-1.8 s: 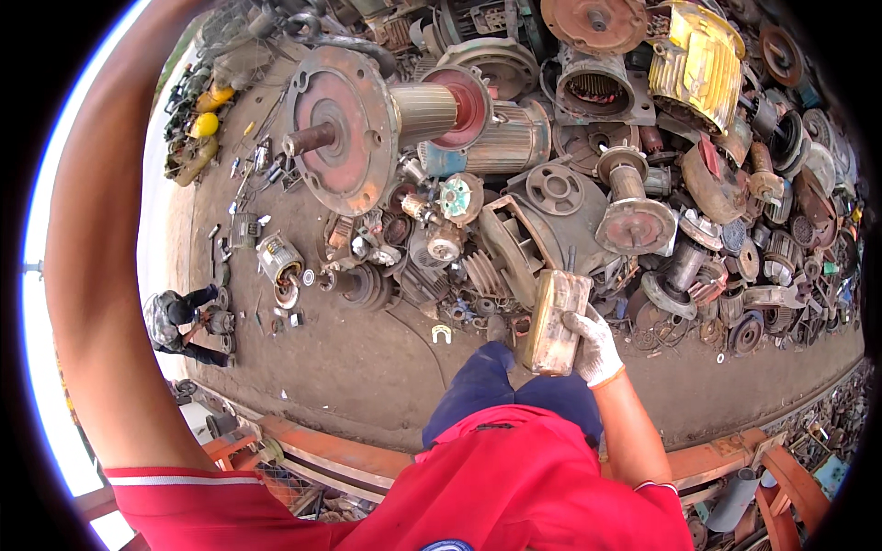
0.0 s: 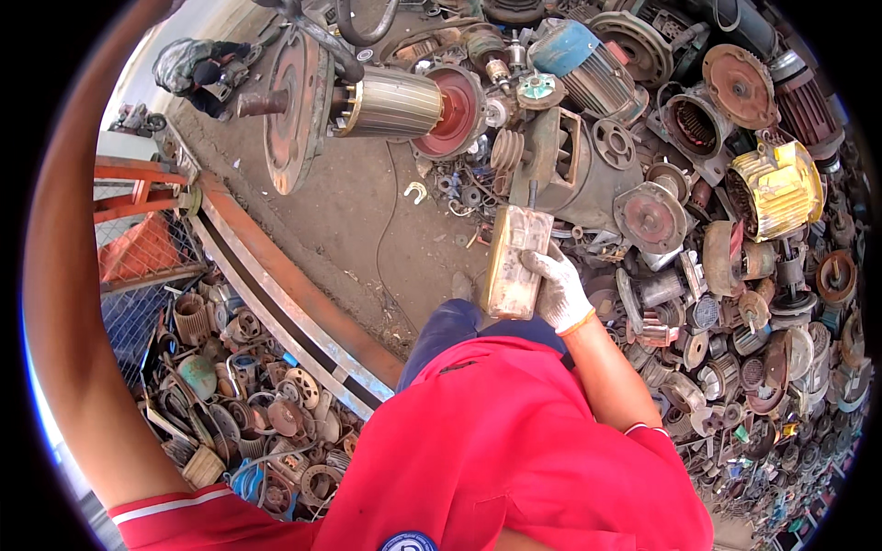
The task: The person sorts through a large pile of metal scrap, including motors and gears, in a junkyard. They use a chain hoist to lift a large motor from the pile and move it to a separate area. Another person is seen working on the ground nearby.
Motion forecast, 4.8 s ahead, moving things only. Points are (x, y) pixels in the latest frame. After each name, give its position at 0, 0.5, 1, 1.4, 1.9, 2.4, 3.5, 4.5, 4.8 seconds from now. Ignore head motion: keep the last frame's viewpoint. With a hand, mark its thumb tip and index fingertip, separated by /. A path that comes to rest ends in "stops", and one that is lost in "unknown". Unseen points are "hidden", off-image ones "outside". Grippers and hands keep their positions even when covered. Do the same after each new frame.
motor rotor with red end plates: hidden (306, 172) (256, 248) (235, 289) (190, 323) (170, 271) (156, 115) (170, 82) (168, 84)
lifting chain with hooks: hidden (146, 119) (70, 241) (84, 314) (67, 316) (70, 262) (99, 104) (109, 94) (108, 97)
plastic-wrapped hoist remote control: (515, 262) (492, 273) (481, 285) (455, 292) (386, 294) (348, 265) (261, 123) (241, 67) (243, 70)
right hand: (528, 257)/(520, 229) (498, 266)/(484, 238) (475, 285)/(465, 254) (445, 294)/(437, 263) (373, 297)/(373, 270) (334, 266)/(342, 244) (253, 121)/(267, 111) (239, 56)/(246, 61) (243, 56)/(248, 64)

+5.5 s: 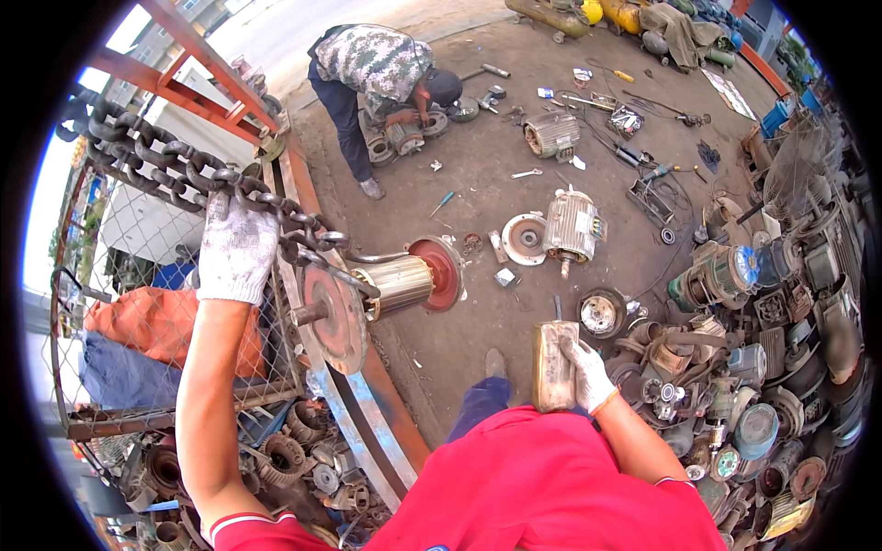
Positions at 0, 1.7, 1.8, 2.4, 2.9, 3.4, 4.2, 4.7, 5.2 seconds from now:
motor rotor with red end plates: (386, 288) (398, 219) (398, 218) (410, 222) (419, 224) stops
lifting chain with hooks: (220, 182) (250, 210) (249, 210) (281, 229) (292, 227) (279, 228) (277, 232) (280, 237) (282, 242)
plastic-wrapped hoist remote control: (555, 366) (523, 239) (522, 238) (499, 239) stops
left hand: (262, 196)/(255, 190) (333, 221)/(332, 219) (334, 222)/(335, 220) (363, 231)/(364, 225) (375, 241)/(371, 226) (374, 232)/(372, 225) (383, 242)/(372, 226) (376, 238)/(371, 225) (382, 243)/(375, 230)
right hand: (565, 341)/(555, 336) (526, 215)/(518, 223) (526, 214)/(517, 223) (505, 213)/(499, 222) (497, 229)/(495, 229) stops

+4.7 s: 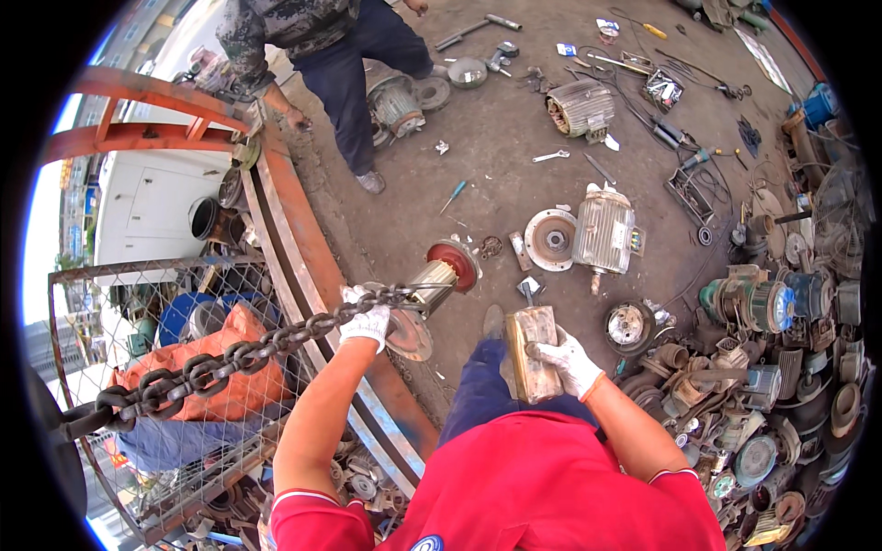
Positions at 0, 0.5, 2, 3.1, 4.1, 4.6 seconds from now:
motor rotor with red end plates: (429, 291) (430, 290) (438, 281) (434, 269) (425, 283) (425, 292)
lifting chain with hooks: (273, 344) (277, 349) (292, 324) (265, 328) (279, 340) (273, 343)
plastic-wrapped hoist remote control: (533, 354) (534, 352) (525, 330) (534, 340) (520, 340) (518, 331)
left hand: (382, 320)/(374, 299) (391, 325)/(379, 303) (394, 314)/(387, 295) (390, 300)/(387, 286) (382, 309)/(378, 301) (376, 319)/(371, 301)
right hand: (531, 348)/(531, 324) (531, 345)/(532, 323) (533, 331)/(524, 301) (543, 320)/(534, 313) (525, 318)/(517, 313) (526, 311)/(517, 305)

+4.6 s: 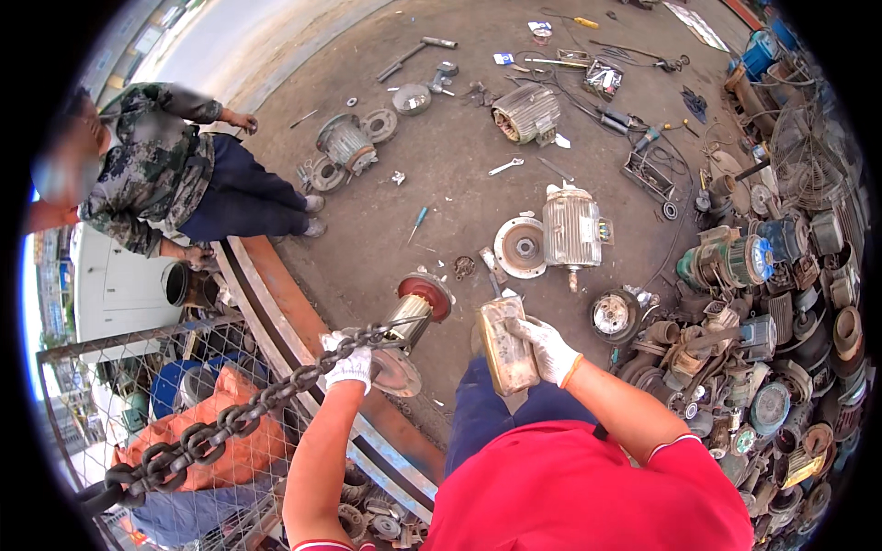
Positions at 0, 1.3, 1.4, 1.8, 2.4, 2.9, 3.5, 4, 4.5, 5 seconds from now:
motor rotor with red end plates: (408, 324) (392, 341) (393, 340) (391, 339) (416, 329) (412, 336) (406, 349) (408, 358) (419, 351) (430, 338)
lifting chain with hooks: (269, 399) (360, 144) (363, 139) (321, 228) (274, 394) (269, 419) (287, 448) (290, 461) (293, 458) (288, 435)
plastic-wrapped hoist remote control: (507, 344) (503, 344) (503, 341) (499, 351) (538, 345) (542, 339) (542, 347) (535, 352) (545, 350) (552, 347)
left hand: (365, 359)/(358, 342) (404, 284)/(388, 282) (406, 283)/(390, 282) (408, 309)/(405, 302) (377, 364)/(370, 344) (377, 376)/(362, 359) (370, 416)/(344, 411) (353, 410)/(345, 397) (375, 386)/(368, 379) (378, 373)/(375, 367)
right hand: (511, 323)/(501, 319) (486, 321)/(476, 312) (488, 318)/(478, 312) (494, 325)/(484, 324) (544, 321)/(527, 323) (549, 315)/(532, 317) (547, 323)/(532, 323) (540, 327)/(525, 328) (551, 327)/(536, 328) (560, 325)/(544, 324)

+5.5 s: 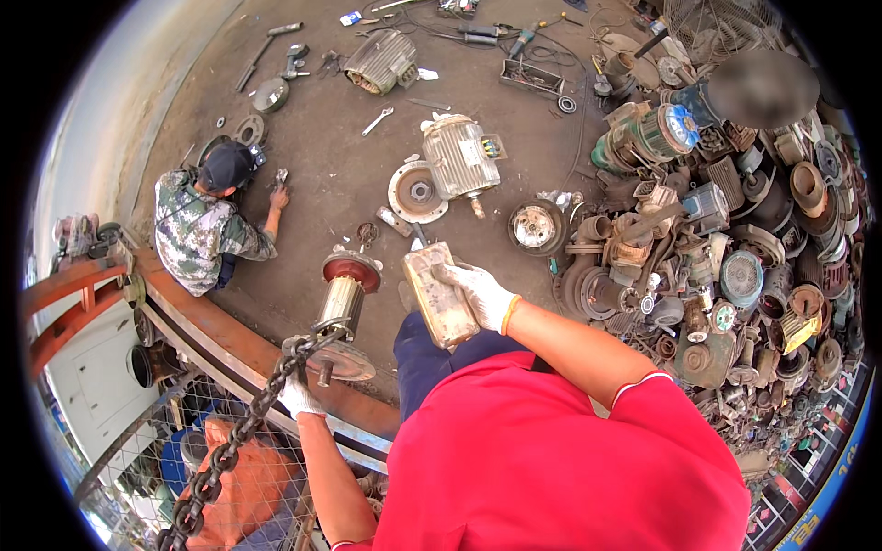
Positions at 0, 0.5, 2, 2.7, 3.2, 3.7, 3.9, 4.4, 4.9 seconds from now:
motor rotor with red end plates: (340, 306) (334, 307) (366, 324) (375, 307) (359, 296) (349, 295) (346, 293) (345, 283) (348, 268)
lifting chain with hooks: (255, 413) (231, 416) (268, 428) (287, 425) (260, 393) (241, 365) (240, 377) (249, 362) (274, 352)
plastic-wrapped hoist remote control: (441, 293) (475, 301) (508, 382) (495, 385) (473, 396) (446, 405) (444, 405) (448, 397) (460, 394)
left hand: (290, 353)/(292, 347) (289, 346)/(284, 338) (335, 357)/(331, 352) (347, 337)/(350, 337) (315, 327)/(317, 325) (297, 314)/(294, 311) (296, 312)/(294, 309) (306, 300)/(306, 300) (317, 335)/(304, 323)
right hand: (443, 268)/(433, 268) (483, 277)/(469, 277) (514, 362)/(504, 360) (500, 368)/(491, 366) (479, 380)/(472, 378) (451, 391)/(448, 389) (448, 391)/(446, 390) (452, 384)/(451, 382) (466, 383)/(463, 377)

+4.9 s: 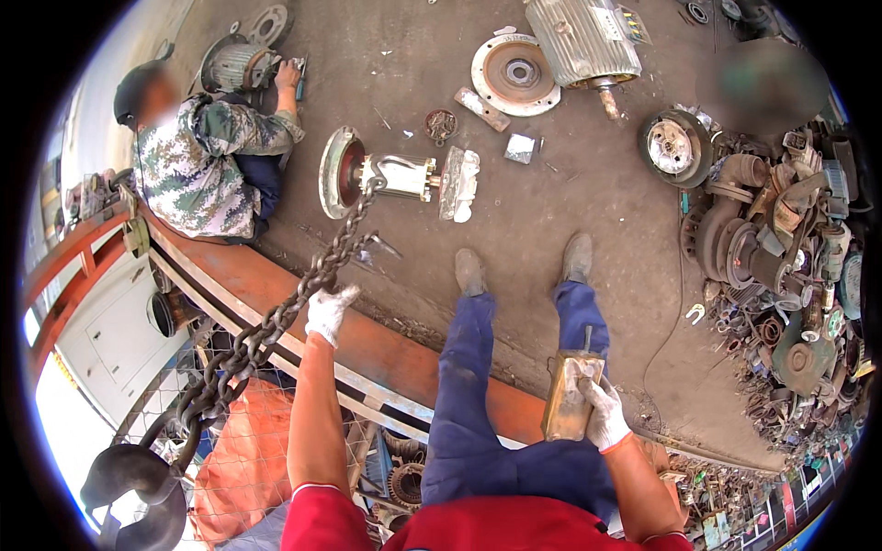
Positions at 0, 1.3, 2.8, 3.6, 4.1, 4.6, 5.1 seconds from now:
lifting chain with hooks: (287, 314) (238, 338) (279, 548) outside outside hidden hidden
plastic-wrapped hoist remote control: (572, 397) (679, 425) (681, 495) (747, 444) (729, 477) (701, 488) (707, 464)
left hand: (352, 284)/(333, 263) (263, 312)/(242, 303) (301, 544)/(271, 532) outside unknown
right hand: (585, 383)/(579, 368) (717, 404)/(706, 383) (737, 486)/(713, 467) (796, 425)/(777, 402) (779, 463)/(763, 441) (756, 476)/(739, 454) (763, 439)/(739, 425)

